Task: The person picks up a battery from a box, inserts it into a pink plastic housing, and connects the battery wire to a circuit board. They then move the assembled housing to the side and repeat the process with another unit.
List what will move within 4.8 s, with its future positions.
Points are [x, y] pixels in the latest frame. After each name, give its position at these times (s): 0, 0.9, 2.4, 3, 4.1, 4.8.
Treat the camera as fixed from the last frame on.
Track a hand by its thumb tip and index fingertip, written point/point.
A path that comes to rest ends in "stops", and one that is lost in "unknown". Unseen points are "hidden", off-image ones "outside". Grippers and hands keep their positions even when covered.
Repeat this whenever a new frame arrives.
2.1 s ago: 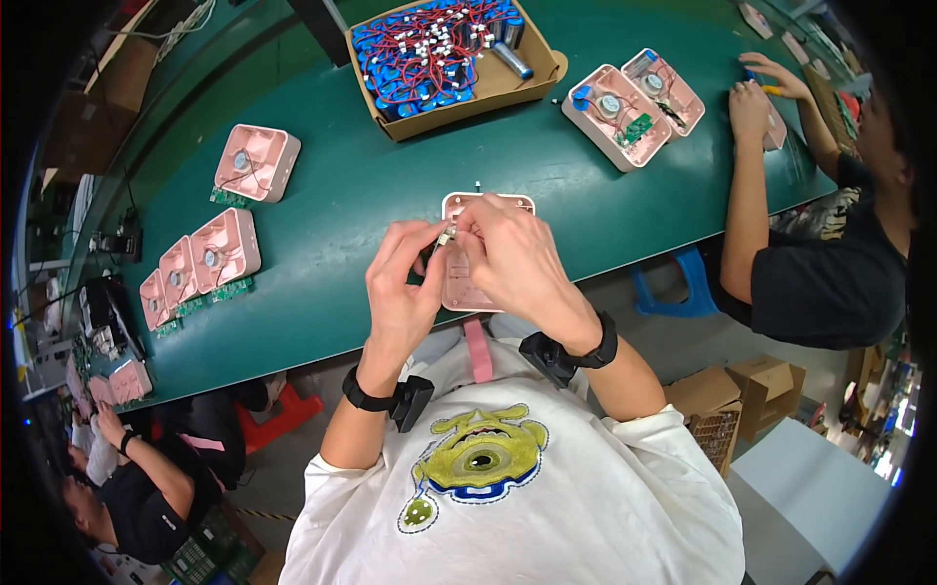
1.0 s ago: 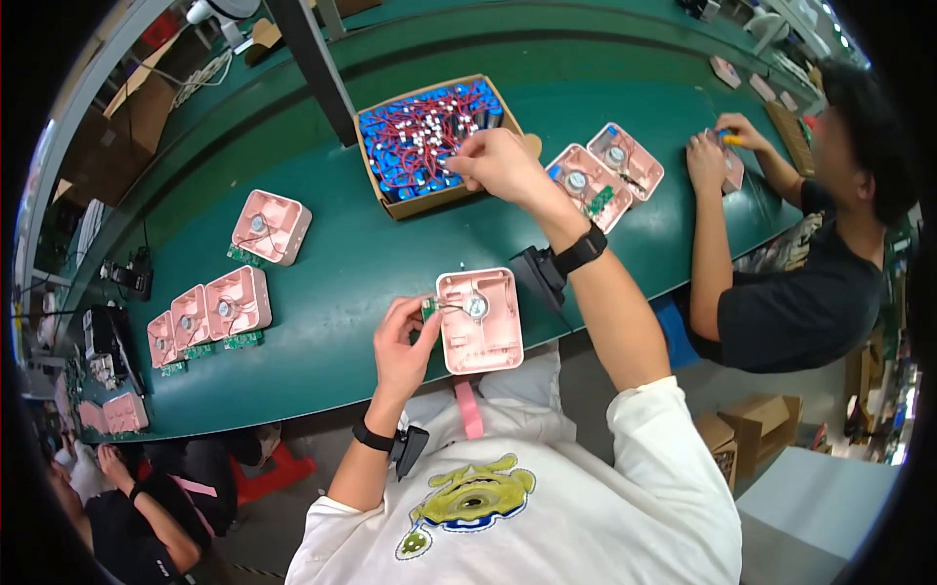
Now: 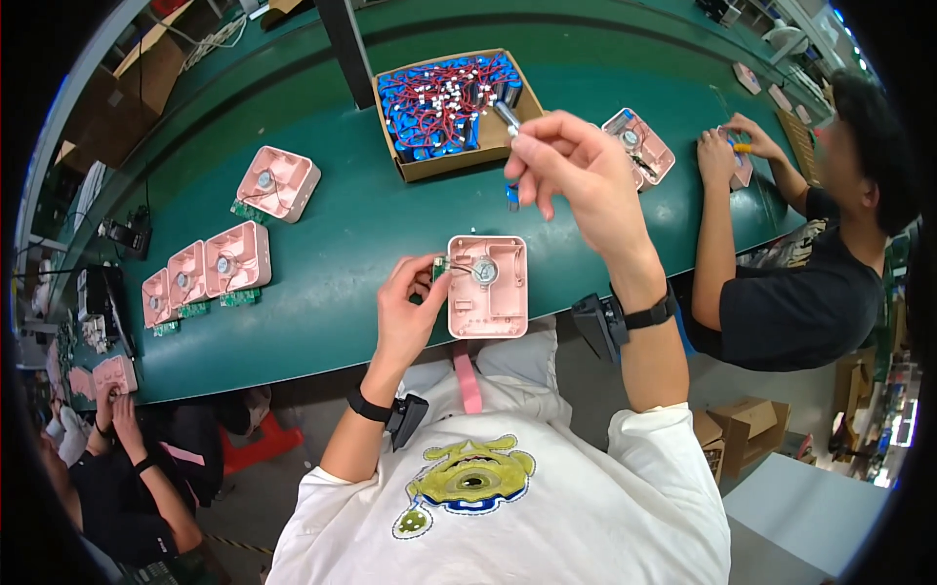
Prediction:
pink plastic housing: [488, 287] [488, 287] [488, 287] [488, 287] [500, 241] [566, 193]
blue battery with red wire: [512, 196] [486, 247] [471, 257] [484, 251] [487, 227] [554, 177]
green circuit board: [439, 269] [448, 283] [451, 282] [449, 273] [503, 287] hidden
left hand: [448, 280]/[442, 260] [452, 285]/[450, 267] [452, 287]/[448, 274] [451, 267]/[451, 257] [491, 312]/[495, 289] [281, 264]/[282, 251]
right hand: [522, 139]/[511, 137] [485, 200]/[477, 204] [472, 279]/[473, 284] [488, 353]/[486, 323] [498, 302]/[523, 243] [565, 238]/[598, 181]

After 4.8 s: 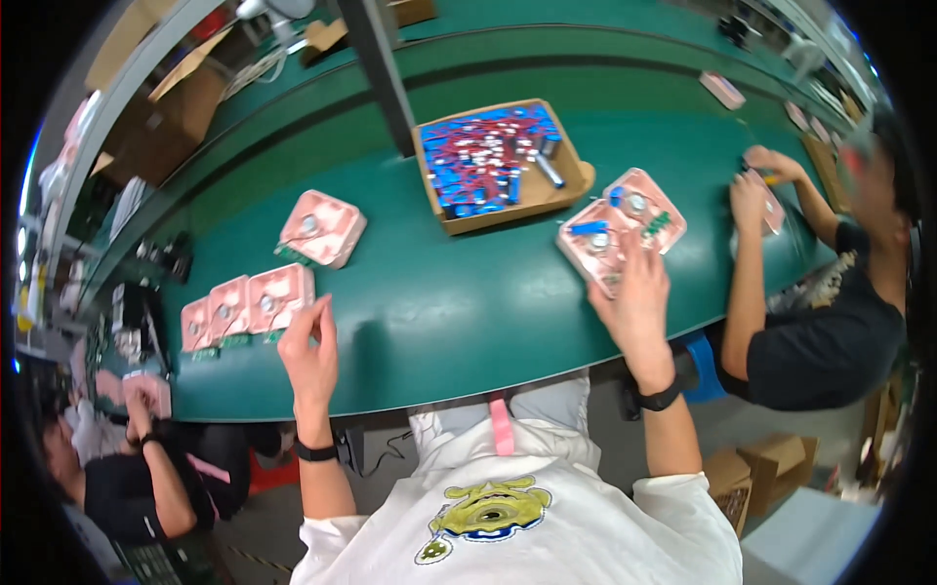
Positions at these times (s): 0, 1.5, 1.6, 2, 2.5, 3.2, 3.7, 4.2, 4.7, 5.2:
pink plastic housing: [600, 247] [624, 220] stops
pink plastic housing: [322, 228] [497, 322] stops
blue battery with red wire: [589, 228] [609, 196] stops
blue battery with red wire: hidden hidden hidden [529, 197] [532, 230] [537, 279] stops
green circuit board: [293, 256] [293, 256] [293, 256] [449, 302] [454, 303] [453, 306] [456, 308] [456, 307] [458, 308] [463, 303]
left hand: [324, 310]/[325, 298] [481, 382]/[488, 364] [483, 382]/[490, 362] [448, 309]/[439, 284] [457, 296]/[454, 285] [455, 294]/[451, 284] [459, 300]/[456, 289] [459, 301]/[456, 290] [461, 303]/[456, 292] [466, 307]/[462, 297]
right hand: [599, 287]/[631, 232] [496, 188]/[505, 185] [498, 183]/[507, 182] [550, 142]/[534, 133] [535, 304]/[516, 292] [489, 351]/[480, 341] [509, 271]/[497, 271] [518, 258]/[509, 274] [496, 275]/[494, 291] [478, 299]/[481, 294]

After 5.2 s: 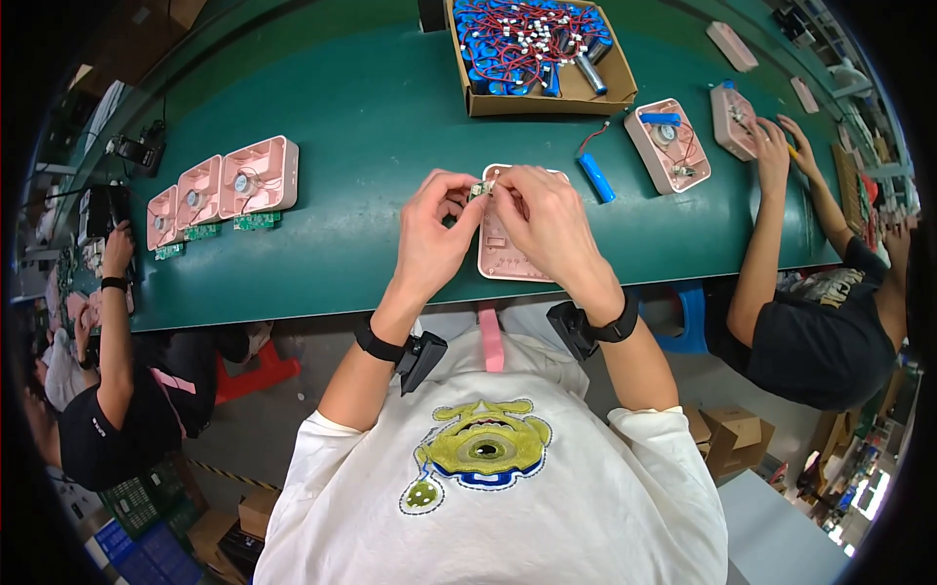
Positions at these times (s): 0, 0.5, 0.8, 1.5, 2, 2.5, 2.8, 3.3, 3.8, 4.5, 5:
pink plastic housing: [517, 227] [517, 227] [517, 227] [517, 227] [517, 227] [517, 227] [517, 227] [517, 227] [517, 227] [568, 191] [652, 141]
blue battery with red wire: [596, 177] [596, 177] [596, 177] [595, 182] [592, 176] [549, 175] hidden hidden hidden [540, 164] [648, 112]
green circuit board: [476, 195] [477, 197] [484, 195] [473, 200] [479, 195] [479, 193] [478, 191] [481, 197] [482, 193] [541, 231] [606, 189]
left hand: [482, 198]/[478, 187] [483, 202]/[479, 189] [486, 203]/[485, 188] [481, 203]/[474, 189] [488, 195]/[477, 189] [488, 196]/[478, 192] [487, 194]/[480, 190] [482, 200]/[480, 194] [484, 197]/[481, 191] [498, 253]/[501, 237] [317, 215]/[315, 214]
right hand: [499, 190]/[503, 185] [500, 194]/[499, 189] [504, 191]/[502, 184] [588, 121]/[603, 132] [575, 148]/[570, 147] [532, 134]/[528, 133] [504, 190]/[509, 186] [507, 195]/[508, 192] [508, 195]/[515, 179] [546, 239]/[595, 174] [653, 172]/[672, 121]

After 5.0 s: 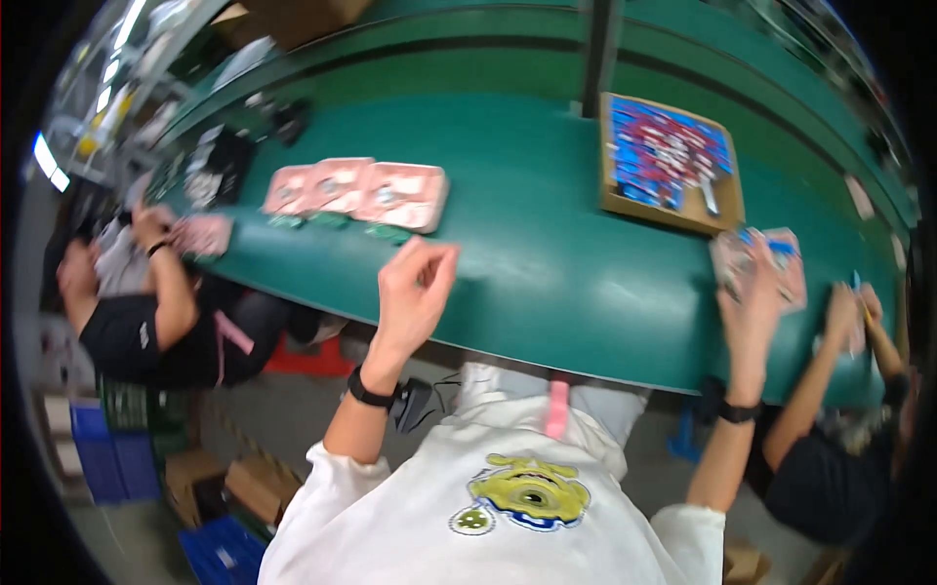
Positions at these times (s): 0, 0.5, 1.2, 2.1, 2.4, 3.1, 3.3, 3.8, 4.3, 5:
pink plastic housing: [401, 196] [401, 196] [552, 264] [635, 309] [657, 317] stops
pink plastic housing: [338, 186] [338, 186] [457, 221] [520, 234] stops
pink plastic housing: [288, 190] [288, 190] [383, 200] [444, 191] stops
blue battery with red wire: [744, 235] [766, 236] stops
green circuit board: [693, 300] [750, 276] stops
green circuit board: [388, 233] [388, 233] [522, 304] [589, 318] [584, 312] [588, 306] [590, 307] [589, 306] [596, 301] [598, 306]
left hand: [449, 251]/[447, 250] [312, 196]/[297, 199] [410, 218]/[402, 213] [592, 327]/[585, 304] [593, 315]/[585, 298] [594, 302]/[588, 289] [597, 303]/[591, 290] [593, 308]/[589, 293] [598, 307]/[597, 292] [598, 312]/[602, 298]
right hand: [735, 292]/[761, 248] [579, 309]/[583, 265] [550, 318]/[550, 310] [652, 336]/[630, 323] [653, 307]/[648, 298] [678, 284]/[671, 278] [665, 292]/[662, 287] [620, 321]/[623, 317] [619, 306]/[624, 298] [618, 307]/[619, 303]

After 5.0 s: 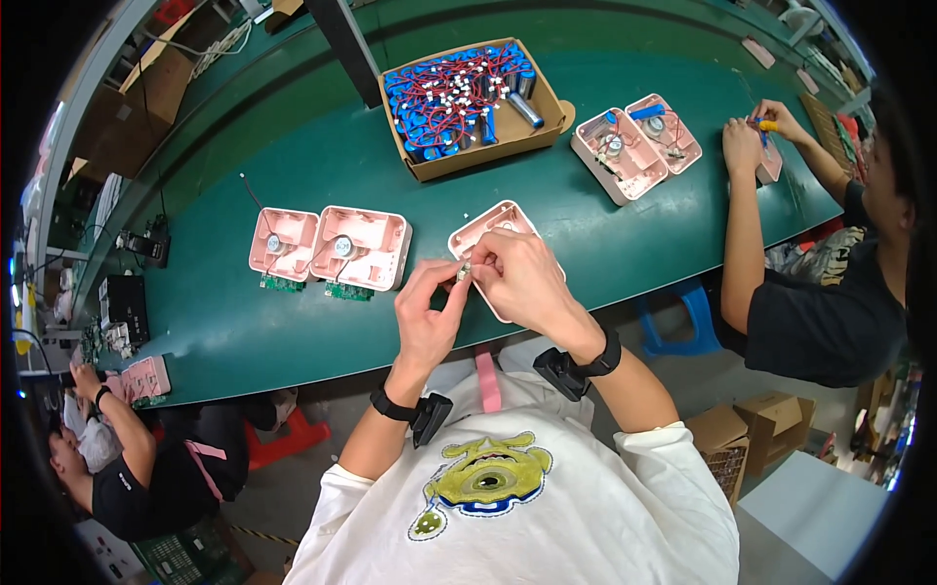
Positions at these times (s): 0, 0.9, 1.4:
green circuit board: [461, 275] [458, 254] [457, 255]
left hand: [464, 280]/[460, 266] [463, 253]/[458, 243] [464, 256]/[457, 245]
right hand: [480, 267]/[481, 261] [520, 233]/[519, 217] [530, 174]/[528, 170]

